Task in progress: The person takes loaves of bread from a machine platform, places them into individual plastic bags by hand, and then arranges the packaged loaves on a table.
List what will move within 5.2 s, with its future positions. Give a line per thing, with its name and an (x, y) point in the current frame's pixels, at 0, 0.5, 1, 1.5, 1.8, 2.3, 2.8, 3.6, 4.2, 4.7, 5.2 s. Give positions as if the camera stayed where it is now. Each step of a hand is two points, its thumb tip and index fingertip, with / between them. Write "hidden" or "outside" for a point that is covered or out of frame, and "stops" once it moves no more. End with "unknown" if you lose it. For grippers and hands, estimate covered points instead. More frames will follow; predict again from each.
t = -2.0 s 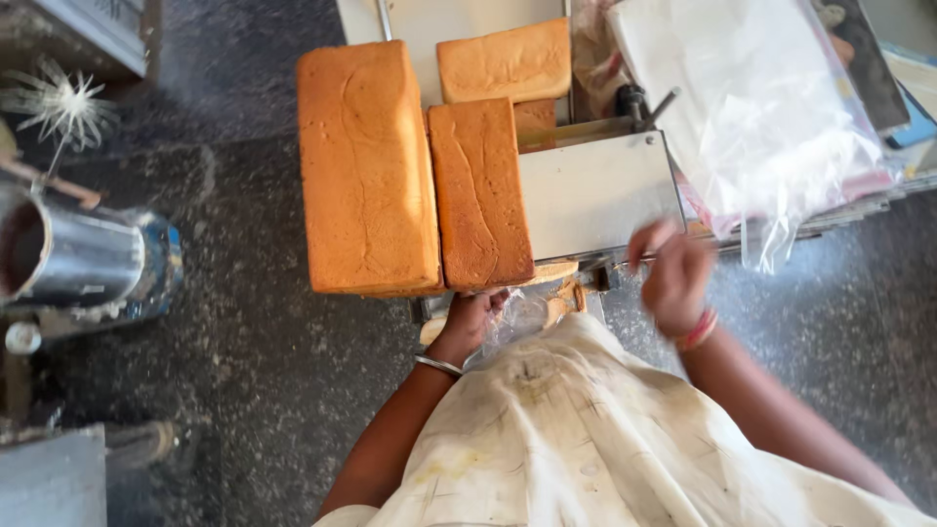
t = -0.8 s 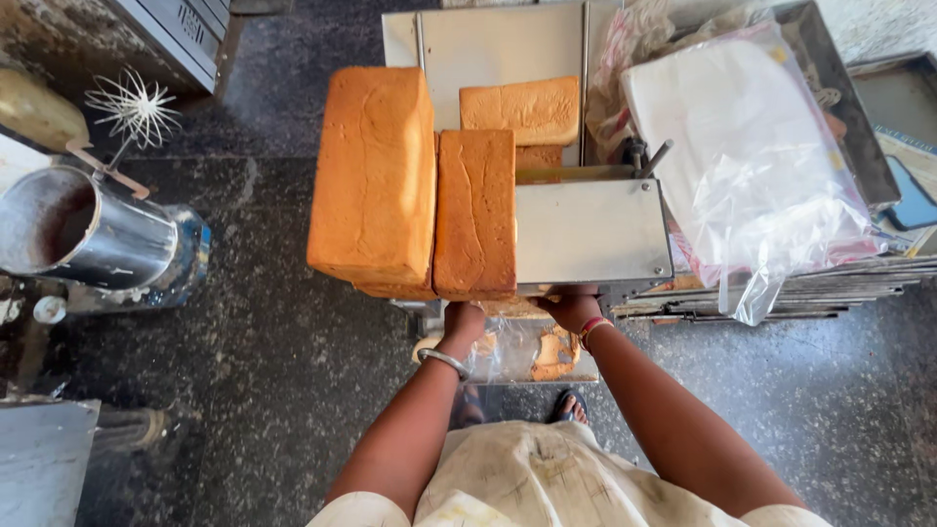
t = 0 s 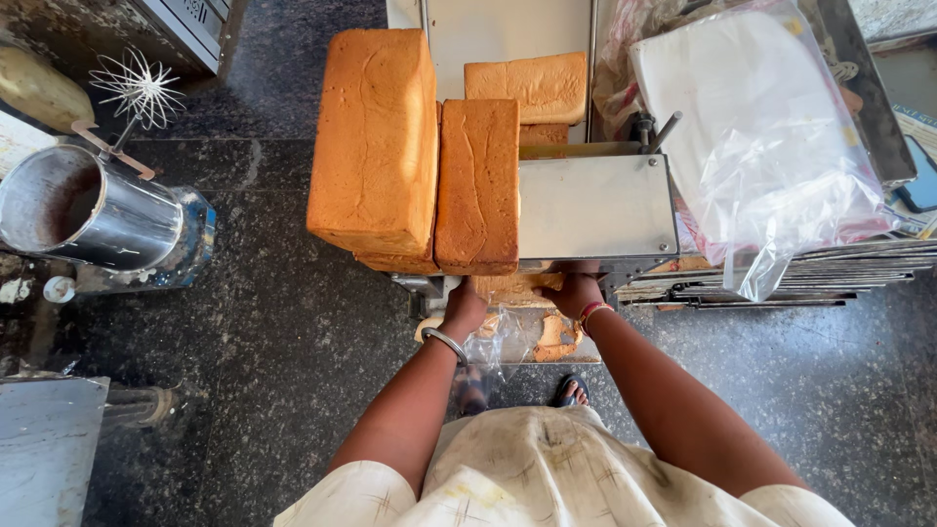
sliced bread loaf: (515, 290) (518, 292) (626, 350) (691, 181) (699, 178) (673, 147) (711, 162) stops
clear plastic bag: (495, 340) (491, 356) (439, 406) (621, 299) (616, 291) (639, 268) (749, 199) outside outside (715, 60) (710, 40)
left hand: (478, 299)/(467, 267) (479, 308)/(474, 295) (549, 379)/(548, 365) (686, 167)/(724, 136) (666, 186)/(711, 137) (627, 195)/(693, 131) (690, 113)/(916, 25) outside outside/(627, 4) (646, 100)/(645, 98) (643, 31)/(613, 43)
right hand: (534, 292)/(551, 274) (535, 303)/(561, 283) (659, 342)/(646, 329) (690, 208)/(661, 203) (714, 221)/(709, 163) (650, 250)/(674, 197) (750, 194)/(830, 121) outside outside/(800, 12) (775, 99)/(820, 108) (786, 56)/(824, 51)

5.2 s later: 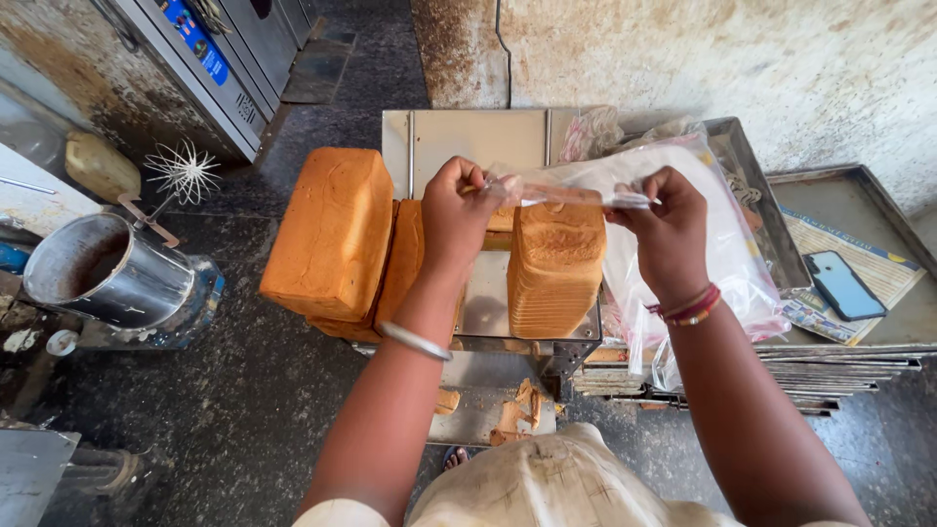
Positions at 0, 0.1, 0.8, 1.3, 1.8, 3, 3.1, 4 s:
sliced bread loaf: (556, 269) (556, 269) (556, 269) (556, 269) (557, 244) outside outside hidden
clear plastic bag: (559, 190) (556, 174) (559, 230) (562, 221) (562, 216) outside outside hidden
left hand: (507, 181)/(484, 187) (498, 181)/(481, 182) (502, 265)/(502, 253) (499, 312)/(499, 310) (569, 290)/(529, 201) outside outside unknown
right hand: (623, 205)/(646, 205) (616, 195)/(636, 200) (607, 280)/(615, 269) (595, 315)/(587, 313) (631, 265)/(588, 236) outside outside unknown

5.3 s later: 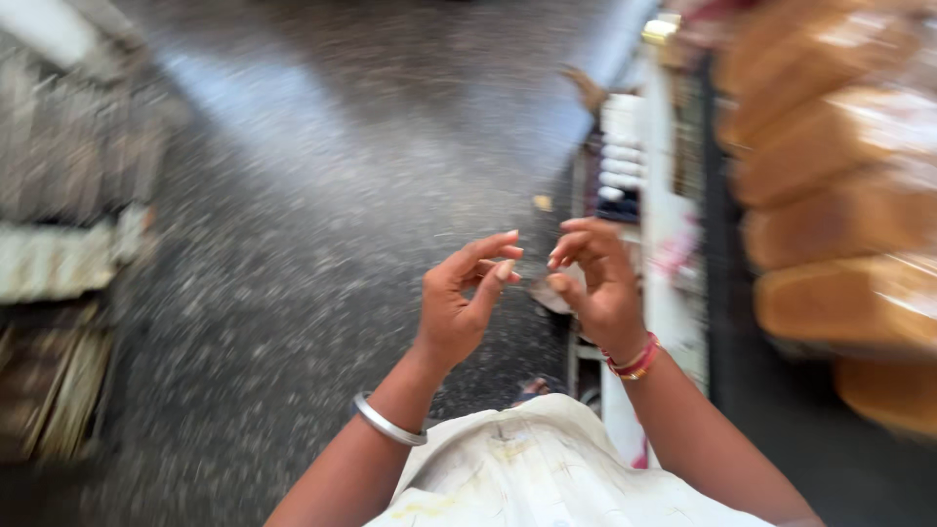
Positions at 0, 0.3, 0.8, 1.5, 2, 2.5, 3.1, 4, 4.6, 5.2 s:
left hand: (506, 265)/(513, 238) (302, 332)/(294, 305) (46, 476)/(36, 465) outside outside outside outside outside outside outside
right hand: (549, 277)/(569, 225) (352, 278)/(348, 264) (122, 354)/(118, 345) outside outside outside outside outside outside outside

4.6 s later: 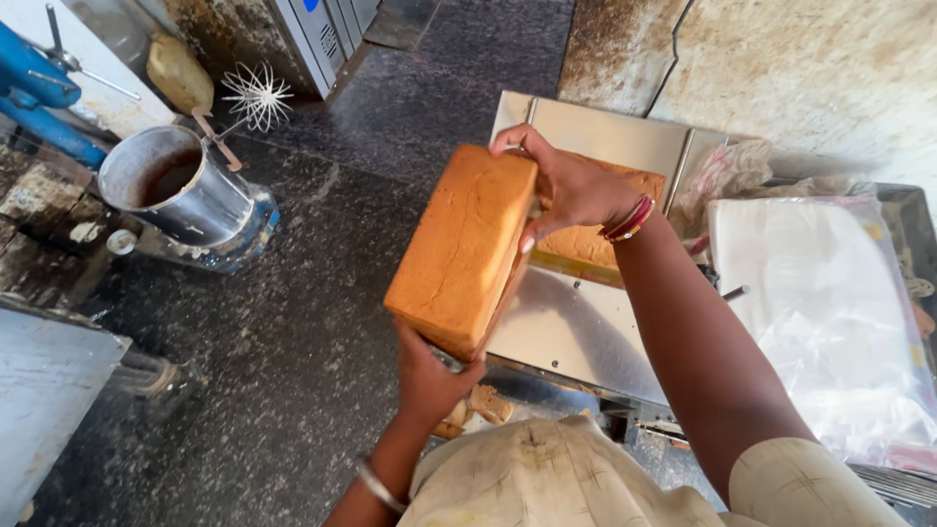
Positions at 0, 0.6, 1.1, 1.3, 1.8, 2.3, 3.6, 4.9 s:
golden bread loaf: (463, 244) (612, 110) (619, 129) (614, 169) stops
golden bread loaf: (495, 310) (511, 283) (470, 272) (485, 288) stops
clear plastic bag: hidden hidden hidden hidden hidden outside outside (524, 452)
left hand: (483, 355)/(419, 302) (475, 340)/(449, 262) (476, 345)/(414, 283) (508, 368)/(435, 316) outside/(554, 456) outside outside (472, 453)/(477, 432)
right hand: (519, 255)/(480, 142) (634, 112)/(648, 74) (658, 132)/(683, 106) (636, 229)/(647, 203) outside outside outside (569, 490)/(569, 454)

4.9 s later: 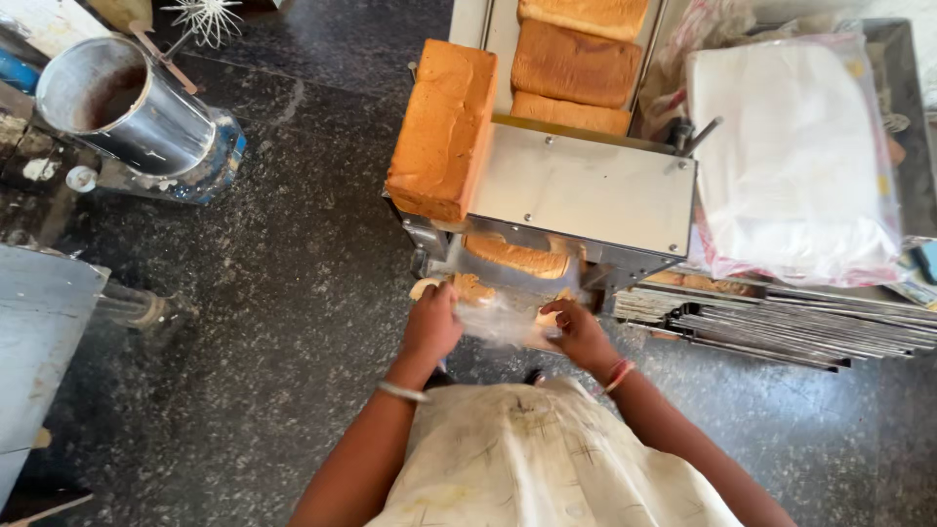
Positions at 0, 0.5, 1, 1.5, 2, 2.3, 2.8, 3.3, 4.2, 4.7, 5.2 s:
sliced bread loaf: (515, 255) (513, 266) (516, 267) (519, 270) (521, 271) (521, 272) (529, 288) (629, 182) (651, 130) stops
clear plastic bag: (505, 310) (502, 300) (502, 310) (500, 311) (495, 313) (493, 316) (489, 331) (599, 287) (609, 210) outside outside
left hand: (456, 316)/(459, 296) (477, 262)/(479, 240) (480, 267)/(481, 257) (483, 262)/(487, 248) (478, 263)/(486, 241) (477, 268)/(477, 254) (472, 295)/(472, 283) (550, 228)/(631, 178) (613, 117)/(691, 10) (608, 10)/outside outside
right hand: (549, 339)/(548, 309) (539, 271)/(554, 264) (534, 263)/(549, 266) (531, 269)/(542, 270) (533, 279)/(552, 274) (532, 283)/(562, 279) (537, 313)/(554, 306) (674, 237)/(646, 199) (674, 234)/(759, 159) (798, 64)/(812, 49) (762, 30)/(795, 7)

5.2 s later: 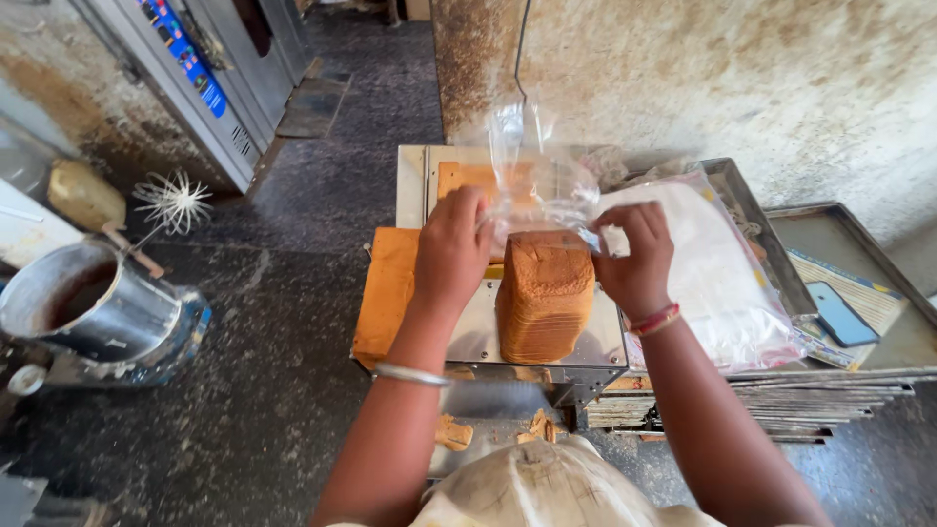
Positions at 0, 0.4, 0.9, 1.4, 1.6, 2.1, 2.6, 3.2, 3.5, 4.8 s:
sliced bread loaf: (545, 296) (545, 296) (545, 296) (567, 326) (579, 341) (458, 492) outside outside hidden hidden
clear plastic bag: (534, 183) (551, 238) (535, 285) (566, 319) (578, 335) (462, 511) outside outside hidden hidden
left hand: (488, 219)/(482, 203) (496, 314)/(503, 305) (473, 309)/(454, 276) (540, 388)/(521, 329) (525, 377)/(520, 347) outside outside outside unknown
right hand: (593, 231)/(606, 219) (601, 321)/(600, 307) (607, 318)/(613, 276) (559, 404)/(555, 368) (567, 393)/(568, 360) outside/(525, 519) outside outside unknown

